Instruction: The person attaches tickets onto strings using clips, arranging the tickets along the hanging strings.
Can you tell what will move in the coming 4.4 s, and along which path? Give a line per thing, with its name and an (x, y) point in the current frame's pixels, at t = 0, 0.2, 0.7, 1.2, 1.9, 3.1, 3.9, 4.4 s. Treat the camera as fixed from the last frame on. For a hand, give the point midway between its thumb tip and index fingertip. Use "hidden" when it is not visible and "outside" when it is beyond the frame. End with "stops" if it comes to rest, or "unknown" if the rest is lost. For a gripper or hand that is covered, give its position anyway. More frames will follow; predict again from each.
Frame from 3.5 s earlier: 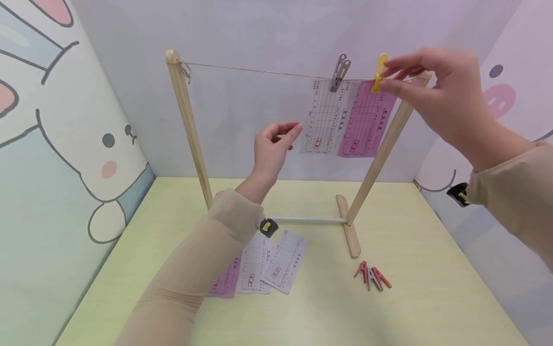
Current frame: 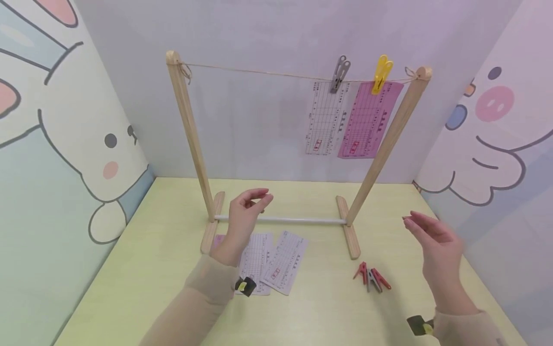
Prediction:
left hand: (269, 194) (266, 197) (265, 209) (269, 226) (274, 246) (274, 253) stops
right hand: (413, 218) (408, 223) (401, 234) (395, 249) (390, 266) (383, 287) (384, 284) (391, 278)

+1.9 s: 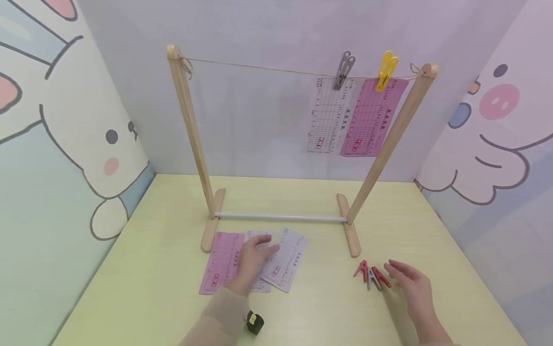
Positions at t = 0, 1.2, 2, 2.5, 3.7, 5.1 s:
white printed ticket: (285, 259) (287, 258) (286, 257) (286, 257) (290, 267) (292, 248)
red clothespin: (381, 276) (381, 276) (380, 275) (382, 270) (389, 266) (390, 251)
left hand: (274, 244) (275, 251) (276, 252) (276, 254) (282, 259) (281, 244)
right hand: (391, 265) (384, 285) (385, 282) (392, 276) (400, 274) (404, 257)

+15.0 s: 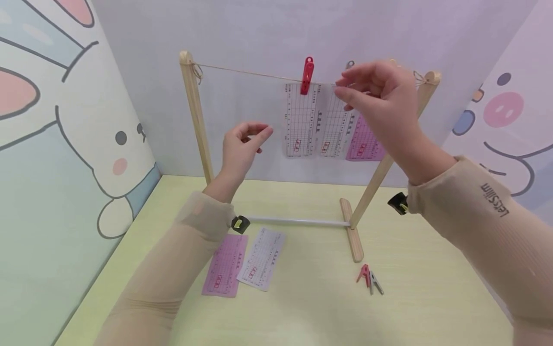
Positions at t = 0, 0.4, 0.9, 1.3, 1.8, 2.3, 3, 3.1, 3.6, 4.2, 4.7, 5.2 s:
left hand: (270, 126) (265, 137) (260, 152) (256, 162) (254, 175) (251, 186) (250, 202) (249, 205) (247, 213) (248, 223) (251, 233) (255, 240)
right hand: (342, 79) (358, 98) (372, 124) (382, 143) (384, 169) (383, 190) (381, 215) (382, 217) (383, 228) (383, 244) (385, 259) (385, 272)

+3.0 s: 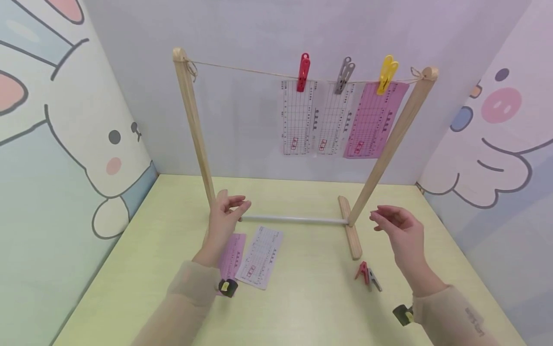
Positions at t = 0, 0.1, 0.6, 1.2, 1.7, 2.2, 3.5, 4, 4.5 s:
left hand: (246, 202) (246, 204) (244, 212) (245, 222) (249, 233) (252, 239) (252, 250) stops
right hand: (379, 213) (380, 215) (381, 226) (381, 242) (382, 257) (383, 270) (375, 286) (376, 285) (383, 279)

